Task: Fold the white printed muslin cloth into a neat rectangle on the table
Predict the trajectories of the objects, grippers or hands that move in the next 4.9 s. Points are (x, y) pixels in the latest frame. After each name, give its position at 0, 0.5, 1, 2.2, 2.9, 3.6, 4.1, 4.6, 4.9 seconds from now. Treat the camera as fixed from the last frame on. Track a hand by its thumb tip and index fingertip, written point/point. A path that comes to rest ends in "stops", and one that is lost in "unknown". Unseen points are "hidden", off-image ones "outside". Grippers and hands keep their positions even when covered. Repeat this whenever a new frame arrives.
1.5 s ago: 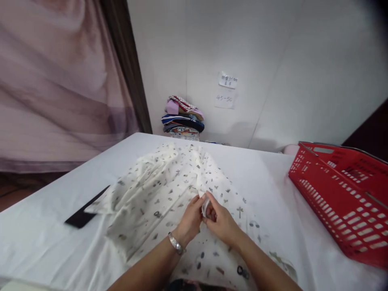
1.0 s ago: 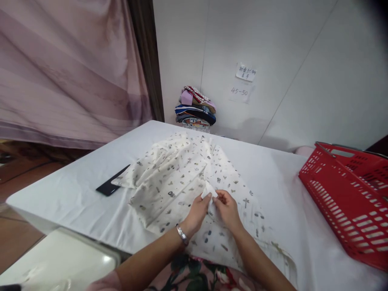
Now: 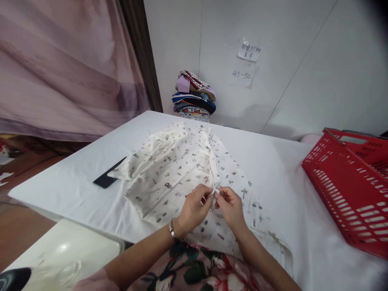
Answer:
white printed muslin cloth: (187, 174) (187, 173) (187, 175) (203, 188) (195, 196) (206, 196) (212, 203) (210, 207) (209, 216)
left hand: (212, 197)/(215, 196) (215, 197)/(219, 195) (217, 196)/(219, 200) (228, 161)/(232, 158) (207, 179)/(202, 181) (225, 170)/(224, 170) (217, 154)/(211, 158) (216, 174)/(211, 178) (225, 199)/(216, 204)
right hand: (216, 193)/(217, 196) (218, 195)/(216, 194) (221, 198)/(217, 193) (325, 201)/(330, 191) (341, 257)/(326, 251) (347, 249)/(336, 241) (367, 187)/(371, 184) (336, 187)/(334, 183) (329, 183)/(327, 179)

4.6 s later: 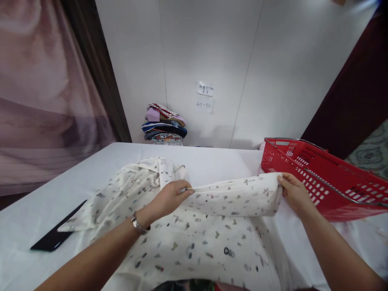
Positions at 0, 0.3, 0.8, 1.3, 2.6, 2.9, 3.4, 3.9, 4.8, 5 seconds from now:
white printed muslin cloth: (194, 225) (195, 234) (158, 219) (176, 241) (179, 236) (182, 236) (178, 232) (213, 180) (182, 236) (187, 231)
left hand: (193, 190)/(190, 196) (204, 209)/(198, 218) (216, 219)/(216, 221) (196, 229)/(195, 221) (169, 207)/(169, 205) (168, 207)/(168, 202) (168, 203)/(168, 199) (170, 117)/(170, 117) (190, 208)/(188, 209) (176, 219)/(175, 219)
right hand: (277, 177)/(277, 175) (274, 176)/(274, 173) (211, 228)/(203, 215) (228, 236)/(231, 244) (241, 227)/(242, 231) (241, 224)/(241, 227) (239, 216)/(241, 221) (260, 132)/(260, 129) (194, 213)/(188, 206) (196, 216)/(194, 220)

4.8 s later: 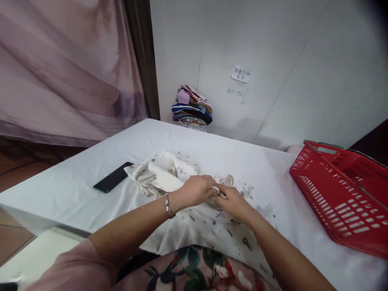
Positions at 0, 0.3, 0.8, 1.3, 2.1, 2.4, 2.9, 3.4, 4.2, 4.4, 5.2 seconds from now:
white printed muslin cloth: (203, 212) (207, 209) (203, 201) (208, 199) (204, 198) stops
left hand: (213, 190)/(211, 191) (199, 196)/(197, 195) (169, 218)/(179, 208) (167, 183)/(163, 188) (158, 200)/(158, 205) (147, 193)/(145, 190) (132, 187)/(125, 184) (131, 199)/(127, 195) (138, 195)/(132, 199) (134, 197)/(130, 199) (130, 204)/(121, 207)
right hand: (216, 195)/(211, 188) (216, 199)/(213, 201) (212, 215)/(205, 213) (212, 216)/(205, 214) unknown

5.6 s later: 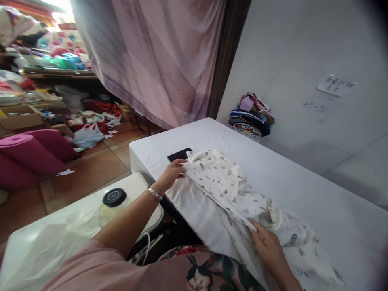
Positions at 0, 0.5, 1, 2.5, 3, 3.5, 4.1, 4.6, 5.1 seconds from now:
white printed muslin cloth: (246, 206) (263, 216) (275, 223) (264, 203) (235, 207) (300, 125) (272, 160) (249, 176) (257, 179)
left hand: (187, 170)/(187, 163) (209, 147)/(215, 147) (222, 155)/(227, 156) unknown
right hand: (253, 229)/(249, 223) (315, 210)/(305, 201) (329, 222)/(314, 218) outside unknown

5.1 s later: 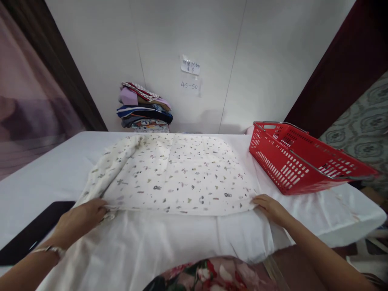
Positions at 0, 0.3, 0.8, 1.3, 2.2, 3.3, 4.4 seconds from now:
left hand: (103, 208)/(107, 209) (104, 214)/(112, 204) (180, 207)/(185, 206) (184, 203)/(186, 202) (182, 197)/(187, 194) (169, 202)/(173, 201) (164, 213)/(168, 210)
right hand: (258, 207)/(251, 203) (262, 200)/(256, 197) (259, 185)/(255, 185) (260, 201)/(256, 201) (246, 209)/(239, 205) (260, 199)/(254, 198) (262, 208)/(256, 208)

